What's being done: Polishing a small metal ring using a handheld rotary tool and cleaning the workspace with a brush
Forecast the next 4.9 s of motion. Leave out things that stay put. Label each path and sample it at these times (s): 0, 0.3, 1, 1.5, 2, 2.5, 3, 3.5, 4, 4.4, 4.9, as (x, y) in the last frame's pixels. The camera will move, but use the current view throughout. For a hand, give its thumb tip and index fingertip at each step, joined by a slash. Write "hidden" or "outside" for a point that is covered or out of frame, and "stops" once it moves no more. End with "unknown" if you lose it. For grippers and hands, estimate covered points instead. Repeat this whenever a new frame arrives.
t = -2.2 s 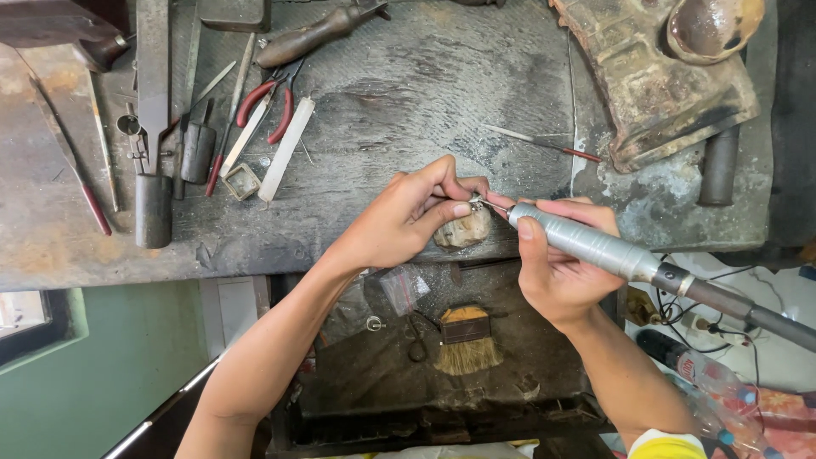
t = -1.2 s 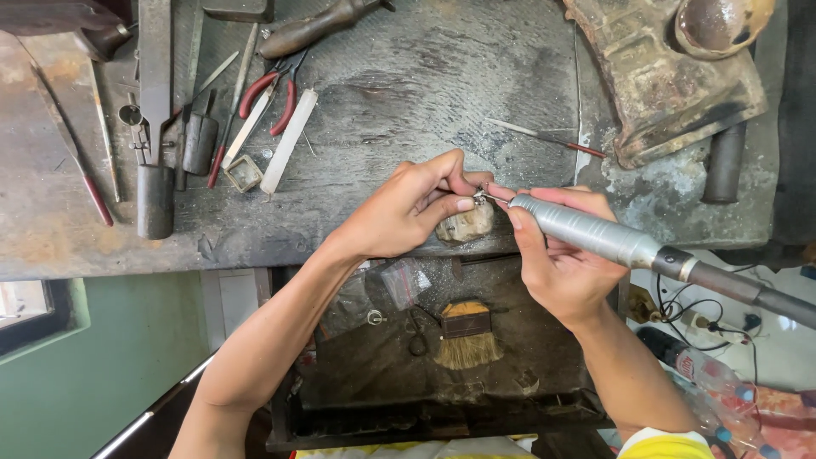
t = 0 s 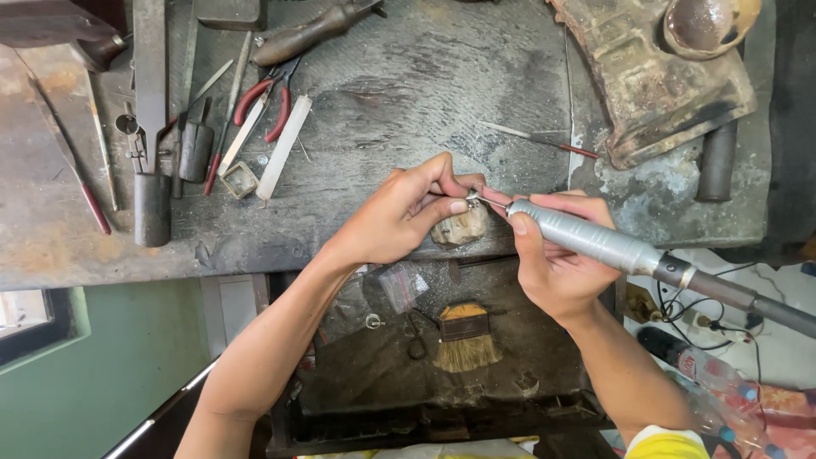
silver rotary tool handpiece: (584, 237) (581, 236) (577, 232) (584, 237) (573, 236) (587, 236) (579, 232) (576, 233) (608, 240) (585, 238) (579, 239)
right hand: (523, 213)/(546, 204) (512, 211)/(536, 202) (503, 213)/(525, 198) (520, 213)/(544, 204) (503, 215)/(528, 201) (528, 212)/(552, 203) (508, 211)/(531, 198) (508, 212)/(530, 199) (543, 209)/(564, 196) (526, 214)/(547, 205) (511, 216)/(533, 203)

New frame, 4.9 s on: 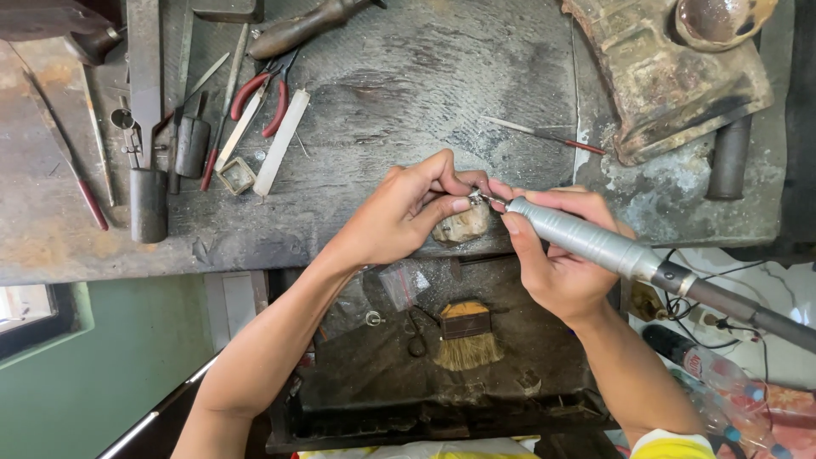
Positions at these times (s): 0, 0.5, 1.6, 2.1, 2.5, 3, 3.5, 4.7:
silver rotary tool handpiece: (581, 237) (579, 231) (608, 205) (598, 211) (590, 208) (591, 206) (607, 209) (592, 232)
left hand: (473, 202)/(466, 196) (470, 202)/(464, 199) (468, 200)/(464, 190) (474, 208)/(460, 184) (487, 211)/(474, 190) (491, 211)/(478, 188) (479, 201)/(471, 188) (470, 202)/(464, 196)
right hand: (512, 213)/(534, 200) (499, 206)/(522, 196) (561, 193)/(566, 167) (555, 203)/(558, 172) (549, 202)/(551, 174) (551, 199)/(550, 172) (565, 197)/(604, 174) (546, 216)/(576, 204)

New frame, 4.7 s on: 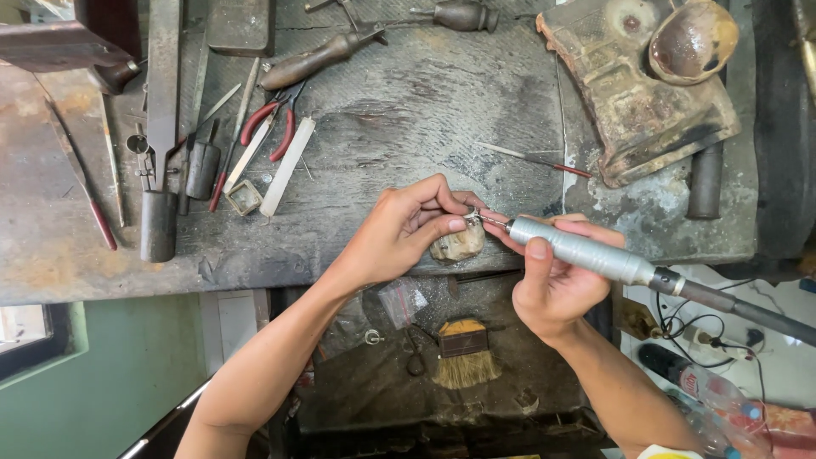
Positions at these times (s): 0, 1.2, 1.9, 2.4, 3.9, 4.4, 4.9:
small silver ring: (472, 218) (467, 217) (466, 215) (467, 215) (448, 189) stops
silver rotary tool handpiece: (580, 251) (572, 263) (565, 257) (561, 257) (576, 260) stops
left hand: (466, 223)/(460, 218) (465, 227)/(470, 207) (459, 219)/(455, 218) (460, 220)/(457, 221) (438, 191)/(453, 172) (436, 189)/(452, 177) (439, 193)/(453, 181)
right hand: (536, 236)/(564, 226) (528, 244)/(546, 235) (513, 242)/(536, 231) (498, 243)/(526, 227) (527, 245)/(541, 223) stops

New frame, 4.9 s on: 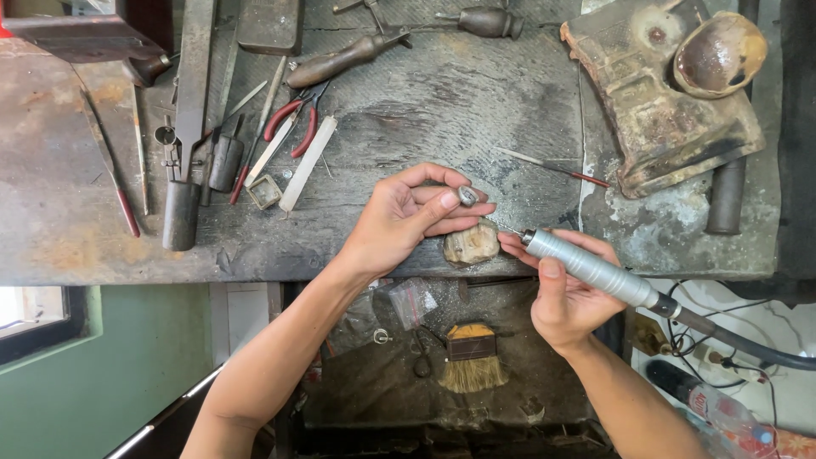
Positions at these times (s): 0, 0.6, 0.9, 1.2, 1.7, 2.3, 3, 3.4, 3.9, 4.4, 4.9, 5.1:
small silver ring: (467, 196) (477, 211) (479, 217) (483, 219) (482, 220) (482, 221) (483, 219) (476, 216) (471, 216) (463, 222) (440, 297) (439, 308)
silver rotary tool handpiece: (592, 269) (594, 260) (588, 270) (583, 278) (574, 268) (578, 259) (598, 270) (635, 211) (653, 138) (648, 134) stops
flat bristle brush with yellow handle: (473, 356) (473, 356) (473, 356) (473, 356) (473, 356) (473, 356) (473, 356) (473, 356) (473, 356) (473, 356) (473, 358) (513, 345)
left hand: (455, 196)/(469, 185) (475, 222)/(482, 185) (476, 221)/(489, 200) (475, 221)/(478, 216) (475, 225)/(474, 225) (476, 226)/(475, 224) (479, 225)/(478, 218) (474, 227)/(474, 191) (468, 229)/(460, 196) (465, 239)/(448, 202) (452, 309)/(428, 270) (436, 316)/(439, 282)
right hand: (545, 255)/(557, 230) (551, 247)/(571, 233) (539, 249)/(562, 237) (540, 253)/(564, 248) (523, 251)/(546, 238) (516, 244)/(537, 229) (541, 249)/(560, 232) (599, 200)/(595, 194) (684, 150)/(642, 135) (486, 345)/(483, 313) (475, 373)/(483, 341) (511, 361)/(554, 351)

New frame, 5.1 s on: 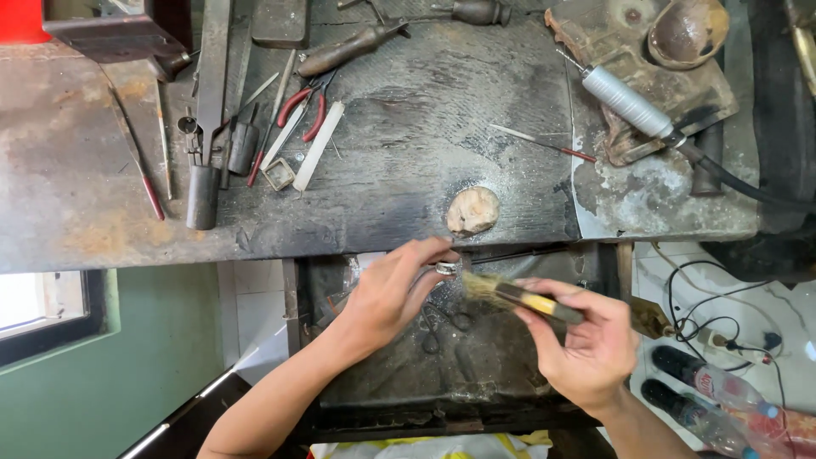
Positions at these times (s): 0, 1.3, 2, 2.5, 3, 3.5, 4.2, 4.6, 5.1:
small silver ring: (446, 268) (441, 304) (459, 221) (484, 170) (469, 163) (485, 180) stops
silver rotary tool handpiece: (627, 103) (627, 103) (627, 103) (627, 103) (627, 103) (629, 102) (634, 208) (617, 240) (602, 219)
flat bristle brush with yellow handle: (516, 297) (500, 235) (485, 324) (487, 310) stops
left hand: (444, 276)/(445, 243) (452, 314)/(447, 303) (467, 232)/(461, 218) (487, 178)/(497, 160) (468, 171)/(470, 147) (479, 187)/(486, 162) (480, 188)/(487, 186) (478, 186)/(488, 183) (483, 186)/(492, 176)
right hand: (515, 315)/(554, 300) (519, 248)/(509, 238) (488, 320)/(482, 292) (558, 210)/(567, 186) (534, 223)/(529, 185) (617, 123)/(653, 91) (619, 205)/(664, 201) (604, 243)/(617, 216) (575, 210)/(628, 207)

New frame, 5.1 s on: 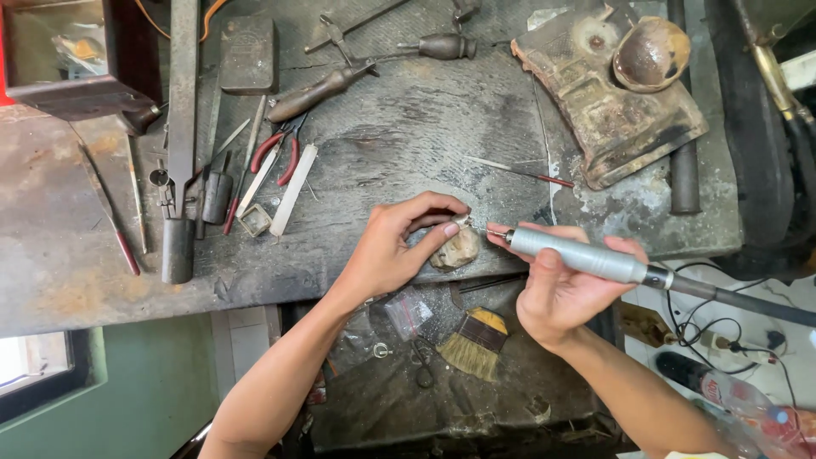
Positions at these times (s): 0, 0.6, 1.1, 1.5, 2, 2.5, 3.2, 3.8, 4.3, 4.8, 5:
silver rotary tool handpiece: (576, 255) (566, 256) (563, 259) (566, 255) (575, 232) (568, 225) (561, 245) (556, 242) (549, 239) stops
right hand: (548, 249)/(600, 243) (536, 255)/(587, 245) (539, 254)/(594, 246) (543, 252)/(591, 242) (552, 226)/(606, 214) (538, 220)/(587, 210) (531, 239)/(598, 233) (530, 238)/(589, 232) (512, 230)/(577, 225) stops

